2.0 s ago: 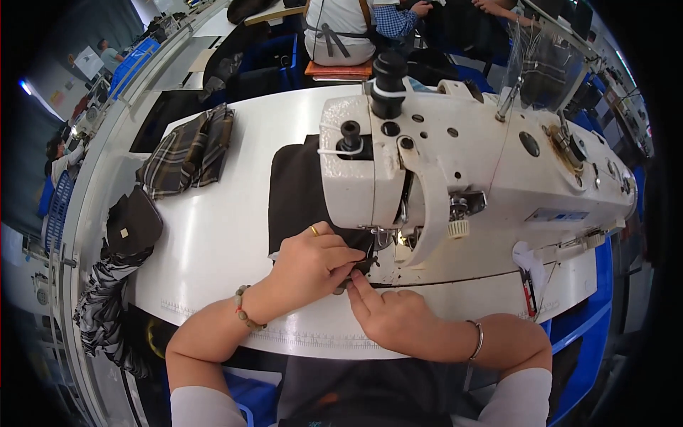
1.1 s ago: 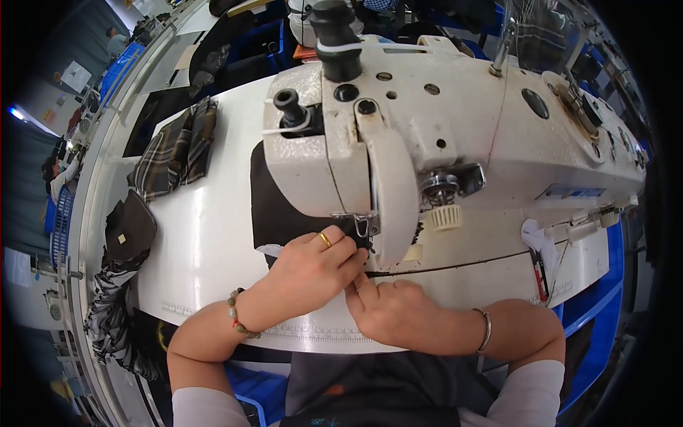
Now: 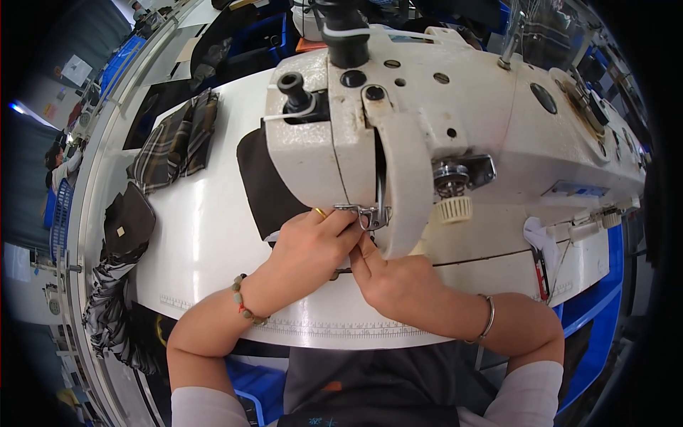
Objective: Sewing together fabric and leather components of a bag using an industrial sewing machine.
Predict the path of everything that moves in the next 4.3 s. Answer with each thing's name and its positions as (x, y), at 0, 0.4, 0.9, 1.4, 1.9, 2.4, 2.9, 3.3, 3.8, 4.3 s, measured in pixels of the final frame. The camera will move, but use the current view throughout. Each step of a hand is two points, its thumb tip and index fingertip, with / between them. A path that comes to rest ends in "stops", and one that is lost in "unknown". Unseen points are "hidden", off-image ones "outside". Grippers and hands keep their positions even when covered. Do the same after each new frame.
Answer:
dark brown bag panel with tan label and plaid backing: (272, 195) (271, 193) (263, 201) (264, 219) (269, 220) (285, 235) (324, 311) (334, 312) (333, 316) (327, 317)
left hand: (343, 246)/(359, 225) (339, 247)/(358, 220) (330, 246)/(341, 231) (345, 267)/(362, 244) (345, 261)/(365, 237) (318, 226)/(305, 213) (337, 266)/(325, 243) (341, 267)/(334, 252) (342, 279)/(344, 266) (339, 279)/(346, 270)
right hand: (374, 273)/(363, 246) (375, 266)/(366, 243) (368, 276)/(355, 250) (374, 295)/(363, 270) (371, 285)/(361, 257) (359, 276)/(364, 254) (365, 269)/(367, 264) (364, 271)/(372, 268) (361, 283)/(370, 278) (357, 281)/(368, 272)

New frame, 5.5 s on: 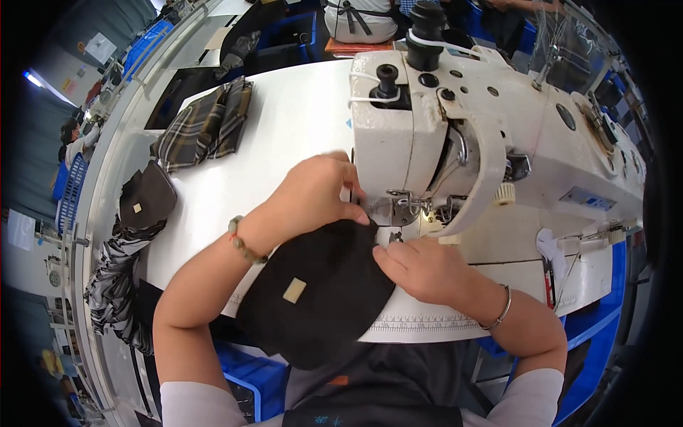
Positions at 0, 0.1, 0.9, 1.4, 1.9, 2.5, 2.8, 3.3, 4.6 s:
dark brown bag panel with tan label and plaid backing: (318, 290) (317, 279) (298, 202) (297, 197) (301, 197) (302, 199) (301, 201) (301, 192) (307, 184)
left hand: (361, 222)/(357, 208) (360, 217)/(355, 203) (372, 212)/(381, 201) (370, 216)/(378, 196) (362, 249)/(377, 239) (366, 254)/(385, 233) (359, 254)/(383, 232) (363, 243)/(380, 223) (355, 239)/(373, 222)
right hand: (392, 267)/(377, 257) (394, 263)/(379, 250) (407, 244)/(397, 223) (406, 250)/(395, 235) (401, 252)/(398, 248) (409, 267)/(399, 256) (406, 267)/(393, 249) (405, 265)/(393, 241) (411, 250)/(394, 227)

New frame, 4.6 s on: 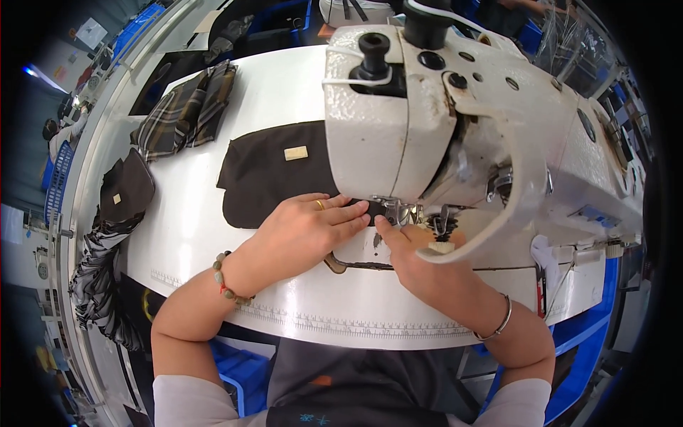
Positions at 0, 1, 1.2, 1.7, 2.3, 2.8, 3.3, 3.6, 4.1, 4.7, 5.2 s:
dark brown bag panel with tan label and plaid backing: (288, 176) (281, 203) (286, 213) (309, 251) (314, 243) (316, 246) (319, 243) (320, 229) (303, 201) (312, 201) (293, 188)
left hand: (338, 237)/(358, 219) (345, 236)/(363, 212) (344, 244)/(357, 222) (362, 272)/(366, 240) (355, 327)/(358, 250) (328, 339)/(331, 327) (342, 318)/(356, 292) (353, 290)/(373, 262) (353, 245)/(376, 223) (348, 260)/(359, 254) (349, 237)/(357, 227)
right hand: (398, 250)/(380, 225) (400, 233)/(413, 240) (411, 237)/(419, 244) (400, 246)/(402, 244) (399, 237)/(384, 219) (381, 315)/(378, 303) (362, 333)/(362, 323) (368, 313)/(370, 302) (376, 267)/(385, 266) (389, 265)/(393, 262) (402, 240)/(406, 240)

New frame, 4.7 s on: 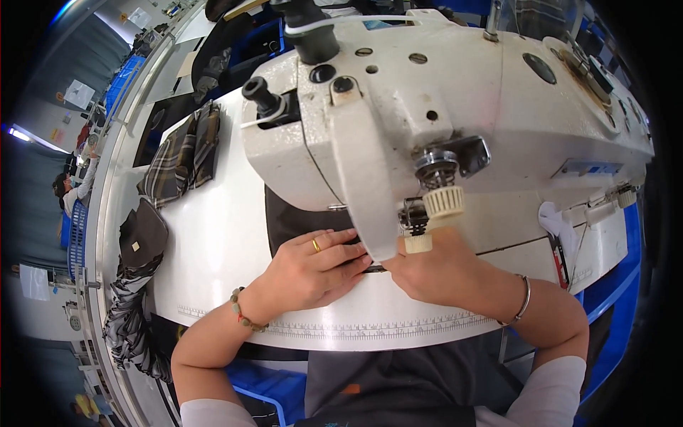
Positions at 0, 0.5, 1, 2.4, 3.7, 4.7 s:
dark brown bag panel with tan label and plaid backing: (309, 219) (290, 210) (282, 218) (295, 237) (266, 269) (591, 359)
left hand: (354, 268)/(363, 261) (352, 246)/(357, 234) (361, 259)/(363, 236) (385, 271)/(373, 244) (228, 271)/(241, 266) (291, 299)/(295, 287)
right hand: (395, 266)/(399, 262) (405, 239)/(408, 238) (406, 237)/(410, 239) (397, 253)/(410, 248) (395, 291)/(379, 274) unknown

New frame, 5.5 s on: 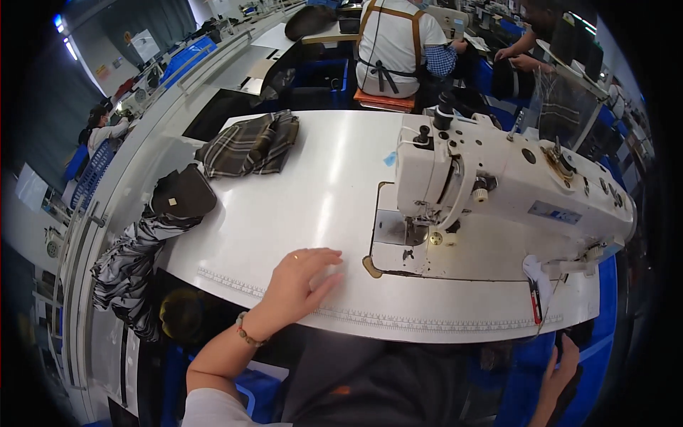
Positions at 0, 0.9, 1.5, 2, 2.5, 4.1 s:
left hand: (336, 276)/(337, 261) (234, 158)/(227, 149) (244, 155)/(235, 149) (249, 160)/(243, 151) (244, 159)/(239, 152) (248, 155)/(246, 149)
right hand: (557, 351)/(565, 337) (519, 416)/(557, 391) (530, 412)/(568, 385) (517, 418)/(547, 391) (563, 391)/(569, 394) (562, 387)/(572, 381)

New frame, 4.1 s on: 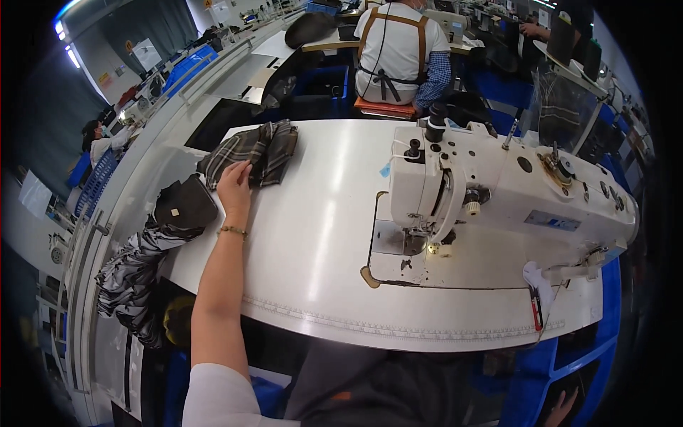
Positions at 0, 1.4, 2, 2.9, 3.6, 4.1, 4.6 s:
brown plaid fabric piece: (235, 155) (334, 287) (334, 289) (331, 288) (338, 284) (337, 288) (334, 290)
right hand: (566, 389)/(576, 382) (392, 299)/(389, 289) (386, 298)/(382, 292) (384, 298)/(380, 291) (384, 296)/(381, 288) (378, 300)/(376, 290) (379, 299)/(376, 291)

